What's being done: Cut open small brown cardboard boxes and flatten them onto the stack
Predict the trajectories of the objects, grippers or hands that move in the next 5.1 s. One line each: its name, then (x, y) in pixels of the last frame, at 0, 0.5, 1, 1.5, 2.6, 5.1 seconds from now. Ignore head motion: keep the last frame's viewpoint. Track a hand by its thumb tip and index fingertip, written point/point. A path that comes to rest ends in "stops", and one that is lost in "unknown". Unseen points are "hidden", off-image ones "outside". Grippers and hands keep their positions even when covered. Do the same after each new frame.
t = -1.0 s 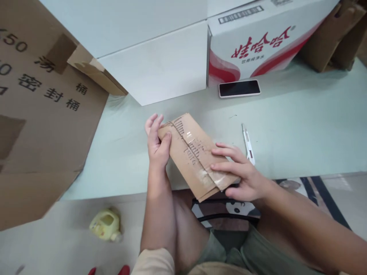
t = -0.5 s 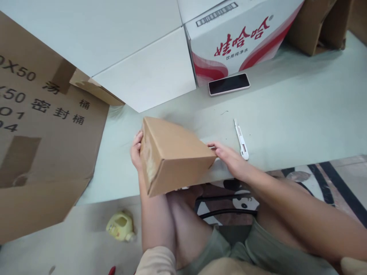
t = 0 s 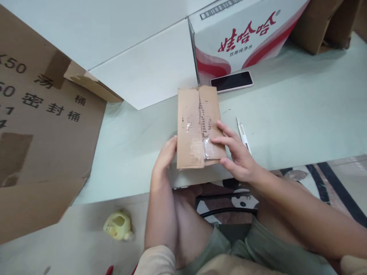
small brown cardboard box: (199, 128) (191, 129) (199, 128) (201, 127) (205, 127) (218, 179)
white utility knife: (243, 136) (241, 136) (297, 118) (273, 156) (271, 150) (240, 124)
left hand: (177, 135)/(182, 134) (174, 145)/(179, 134) (189, 146)/(193, 134) (190, 148)/(195, 135) (192, 147)/(199, 135) unknown
right hand: (217, 161)/(209, 141) (233, 140)/(237, 130) (272, 132)/(278, 123) (236, 149)/(241, 144) (239, 140)/(245, 148) (259, 158)/(238, 149)

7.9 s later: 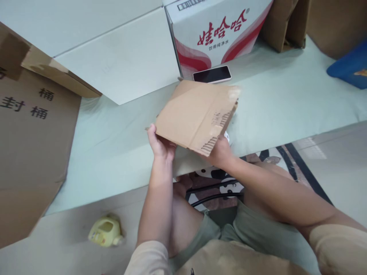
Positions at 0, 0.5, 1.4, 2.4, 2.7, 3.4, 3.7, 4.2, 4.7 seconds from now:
small brown cardboard box: (198, 116) (176, 135) hidden hidden hidden (294, 27) stops
small brown cardboard box: (60, 74) (60, 74) (60, 74) (60, 74) (59, 111) (170, 135) (178, 130) (159, 142) (185, 123)
left hand: (152, 123)/(165, 118) (126, 135)/(135, 123) (129, 123)/(149, 115) (78, 162)/(90, 162) (70, 171)/(84, 170) (91, 136)/(116, 127) (131, 124)/(127, 116) (123, 128)/(129, 125) (168, 134)/(165, 125)
right hand: (195, 144)/(196, 143) (227, 116)/(230, 108) unknown

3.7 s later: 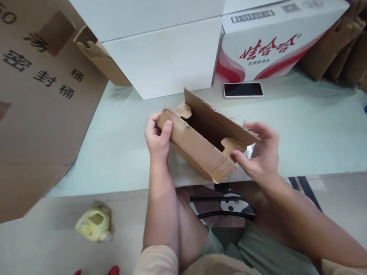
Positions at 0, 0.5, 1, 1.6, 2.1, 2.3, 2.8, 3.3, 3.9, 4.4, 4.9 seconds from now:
small brown cardboard box: (205, 137) (184, 145) (215, 132) (215, 128) (220, 125) (220, 125) (219, 124) (219, 125) (218, 125) (213, 125) (220, 122)
white utility knife: (254, 140) (254, 140) (254, 140) (252, 141) (297, 175) (277, 170) (281, 172) (288, 173) (297, 178) (287, 174) (283, 164)
left hand: (170, 123)/(163, 114) (154, 125)/(159, 122) (195, 140)/(191, 130) (205, 134)/(204, 123) (210, 133)/(210, 121) (211, 133)/(211, 121) (210, 132)/(210, 121) (208, 131)/(209, 122) (206, 131)/(208, 121) (201, 130)/(205, 121) (233, 168)/(222, 124)
right hand: (230, 155)/(243, 130) (235, 144)/(219, 142) (242, 161)/(229, 143) (248, 143)/(247, 130) (269, 162)/(260, 157) (247, 156)/(246, 155) (251, 157)/(246, 158) (254, 158)/(248, 161) (258, 163)/(249, 164) (256, 162)/(250, 163) (261, 154)/(251, 157)

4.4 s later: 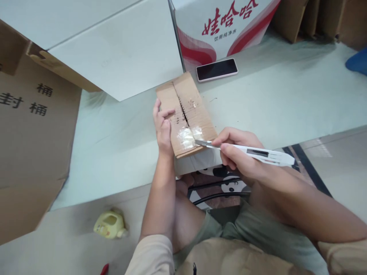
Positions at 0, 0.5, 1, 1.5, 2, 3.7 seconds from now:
small brown cardboard box: (186, 115) (187, 110) (168, 103) (172, 106) (196, 101) (176, 104)
white utility knife: (247, 151) (243, 142) (222, 121) (204, 133) hidden hidden
left hand: (167, 122)/(173, 112) (202, 154)/(184, 113) (168, 135)/(156, 114) (170, 132)/(173, 125) (191, 127)/(185, 108) (170, 143)/(163, 131)
right hand: (218, 144)/(214, 147) (221, 136)/(217, 140) (226, 124)/(222, 115) (209, 131)/(205, 112) (198, 139)/(193, 123) (212, 122)/(208, 109)

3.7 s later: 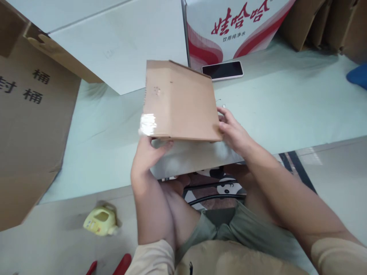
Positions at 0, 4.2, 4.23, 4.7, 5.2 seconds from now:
small brown cardboard box: (181, 102) (176, 101) (179, 102) (248, 58) outside
left hand: (171, 142)/(164, 129) (129, 118)/(142, 111) (125, 121)/(141, 111) (153, 108)/(156, 108) (144, 110)/(151, 112)
right hand: (216, 123)/(212, 110) (230, 121)/(227, 118) (230, 120)/(228, 116) (292, 113)/(287, 105) (357, 14)/outside

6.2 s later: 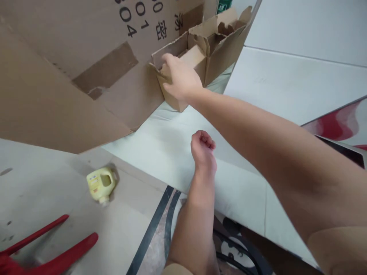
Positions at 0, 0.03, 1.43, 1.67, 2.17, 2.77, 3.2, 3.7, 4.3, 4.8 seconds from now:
small brown cardboard box: (179, 73) (179, 72) outside outside (305, 175) (353, 199) (343, 195) (344, 194) (345, 195) (325, 184)
white utility knife: (363, 225) (363, 225) (363, 225) (363, 225) (363, 225) (363, 225) (325, 201) (358, 232) outside outside
left hand: (199, 133)/(205, 139) (200, 133)/(205, 138) (302, 152)/(296, 155) (322, 170)/(307, 155) (281, 149)/(271, 142) (296, 165)/(286, 149) (325, 183)/(315, 165) (327, 185)/(312, 164) (327, 185)/(312, 165) (313, 173)/(297, 154)
right hand: (168, 87)/(160, 64) (168, 85)/(161, 60) outside outside outside/(347, 202) outside (323, 210)/(326, 197) unknown

